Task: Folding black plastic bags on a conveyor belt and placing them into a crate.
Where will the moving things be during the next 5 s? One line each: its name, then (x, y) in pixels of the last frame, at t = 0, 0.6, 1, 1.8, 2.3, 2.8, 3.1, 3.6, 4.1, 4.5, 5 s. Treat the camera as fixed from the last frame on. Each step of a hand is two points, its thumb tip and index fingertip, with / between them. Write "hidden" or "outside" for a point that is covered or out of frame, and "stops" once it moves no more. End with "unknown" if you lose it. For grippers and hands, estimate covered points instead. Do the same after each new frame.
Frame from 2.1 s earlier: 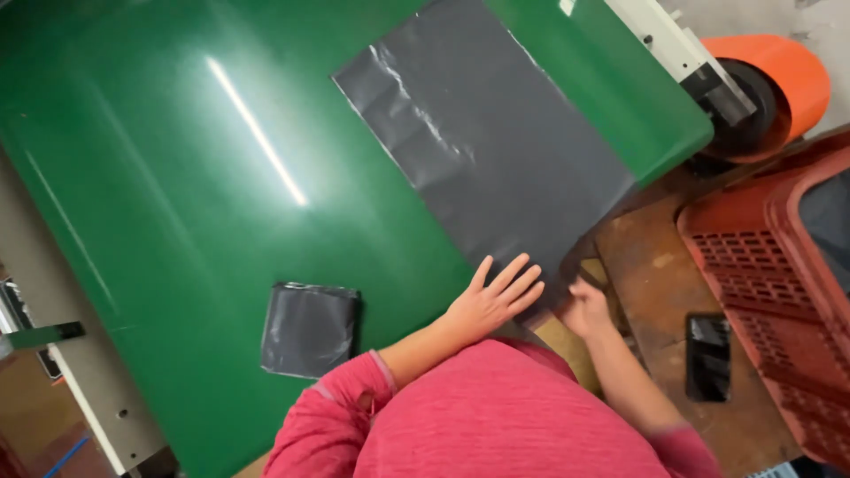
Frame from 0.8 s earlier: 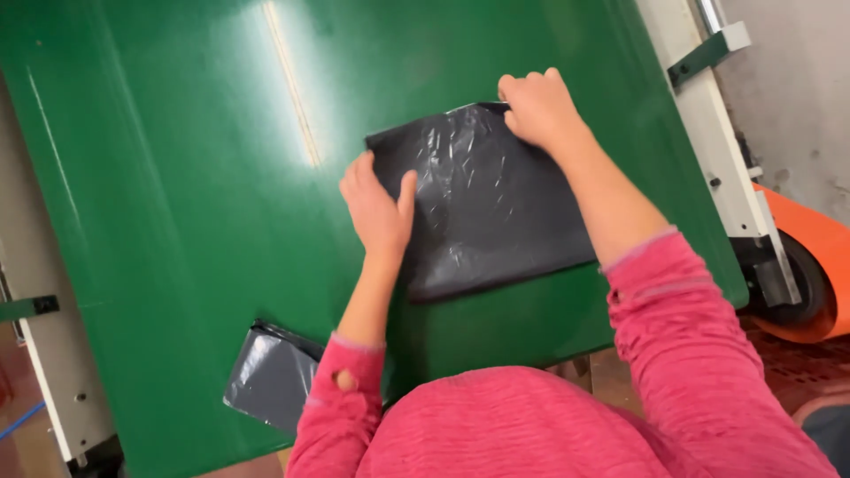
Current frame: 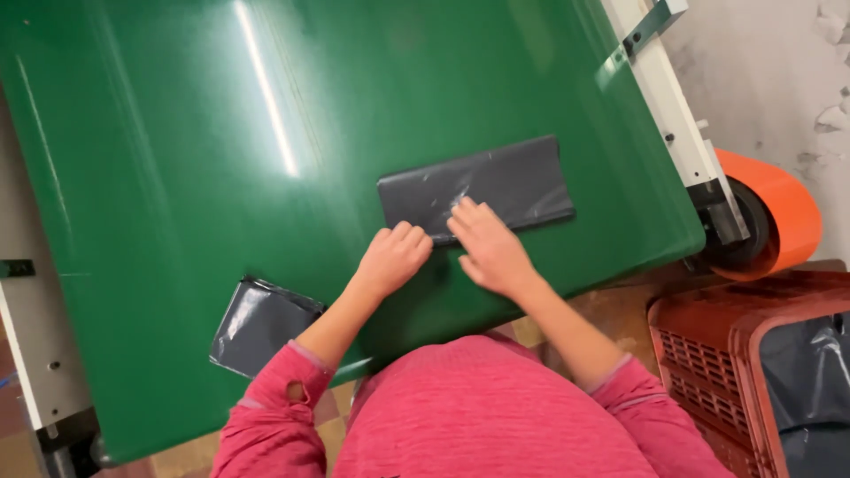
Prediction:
black plastic bag: (475, 189) (484, 230) (508, 292) (302, 340) (379, 381) (772, 381) (760, 370) hidden hidden hidden hidden
black plastic bag: (263, 329) (263, 329) (263, 329) (310, 334) (372, 368) (769, 381) (757, 372) hidden hidden hidden hidden
left hand: (427, 255)/(420, 244) (460, 201)/(440, 206) (470, 303)/(454, 293) (281, 335)/(247, 316) (373, 397)/(375, 385) (487, 461)/(492, 448) (471, 451)/(470, 437) (368, 435)/(364, 423) (238, 446)/(216, 431) (231, 432)/(195, 412) (221, 438)/(174, 409)
right hand: (467, 256)/(455, 220) (510, 251)/(498, 244) (508, 310)/(515, 277) (323, 353)/(343, 329) (395, 394)/(410, 365) (789, 410)/(817, 419) (761, 407)/(817, 429) (381, 423)/(378, 391) (293, 411)/(278, 379) (283, 400)/(271, 363) (292, 413)/(272, 377)

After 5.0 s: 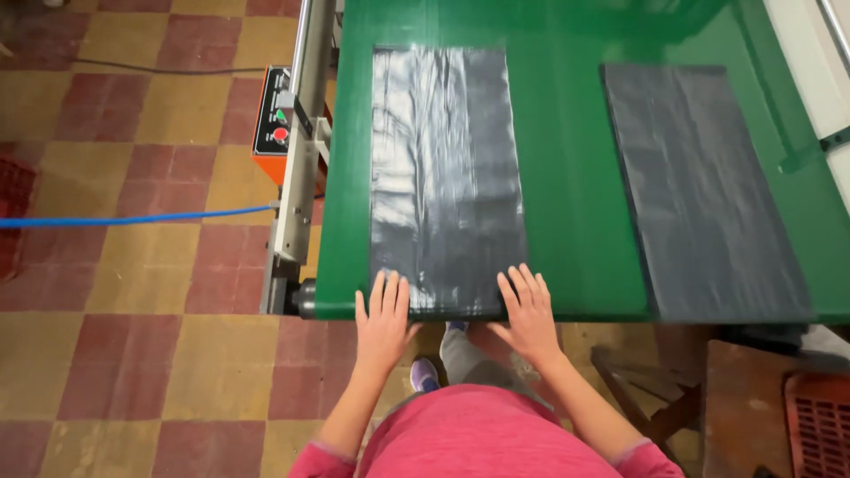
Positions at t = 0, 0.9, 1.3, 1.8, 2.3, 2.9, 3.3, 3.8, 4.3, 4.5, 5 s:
black plastic bag: (446, 179) (470, 191) (475, 192) (472, 226) (473, 258) (489, 261) (467, 249) (474, 233) stops
black plastic bag: (704, 193) (704, 193) (704, 193) (704, 193) (704, 193) (704, 193) (704, 193) (717, 176) (709, 143) (695, 151) (726, 121)
left hand: (418, 326)/(400, 280) (390, 147)/(384, 144) (436, 179)/(419, 169) (385, 198)/(399, 204) (419, 312)/(417, 308) (469, 237)/(455, 238) (546, 286)/(545, 251) (678, 304)/(699, 295) (622, 127)/(613, 131) (606, 136)/(593, 138) (620, 145)/(631, 162)
right hand: (490, 322)/(501, 274) (505, 144)/(507, 136) (502, 160)/(499, 150) (530, 256)/(521, 247) (470, 319)/(461, 286) (515, 278)/(506, 275) (572, 355)/(557, 352) (694, 348)/(695, 332) (736, 142)/(740, 139) (706, 133)/(721, 119) (712, 119)/(715, 103)

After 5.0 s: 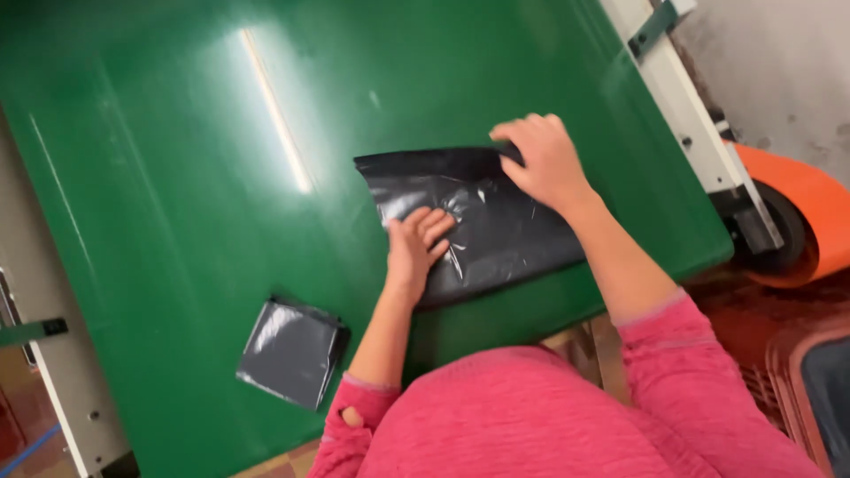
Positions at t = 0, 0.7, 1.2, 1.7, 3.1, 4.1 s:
black plastic bag: (290, 352) (290, 352) (290, 352) (290, 352) outside outside
black plastic bag: (478, 223) (494, 289) (478, 302) (432, 399) outside outside
left hand: (401, 217)/(436, 215) (437, 315)/(432, 312) (449, 258)/(442, 272) (415, 399)/(397, 385) outside outside
right hand: (505, 161)/(501, 141) (478, 342)/(464, 313) (514, 304)/(504, 284) (470, 369)/(477, 329) outside/(511, 462) outside

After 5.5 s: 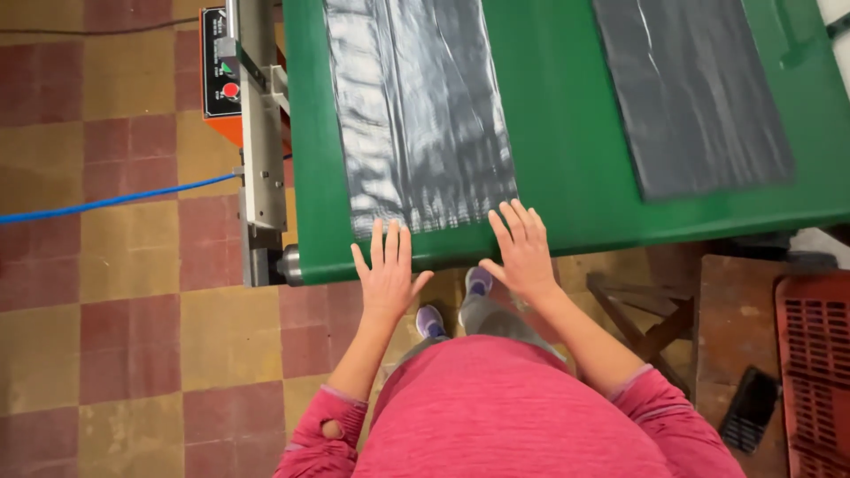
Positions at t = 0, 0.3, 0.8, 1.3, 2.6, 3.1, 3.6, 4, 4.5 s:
black plastic bag: (418, 106) (434, 147) (447, 170) (451, 170) (507, 211) (507, 207) (484, 171) stops
black plastic bag: (691, 90) (691, 90) (691, 90) (691, 90) (691, 90) (691, 90) (681, 99) (685, 83) (654, 94)
left hand: (431, 274)/(404, 226) (395, 306)/(401, 293) (376, 128)/(368, 113) (392, 117)/(374, 104) (481, 186)/(479, 217) (562, 224)/(556, 194) (668, 230)/(679, 224) (620, 66)/(617, 65) (593, 67)/(570, 49)
right hand: (482, 262)/(493, 212) (515, 299)/(502, 282) (510, 116)/(509, 107) (476, 107)/(475, 89) (516, 249)/(509, 247) (601, 298)/(584, 298) (676, 273)/(665, 266) (747, 106)/(769, 81) (661, 62)/(663, 46)

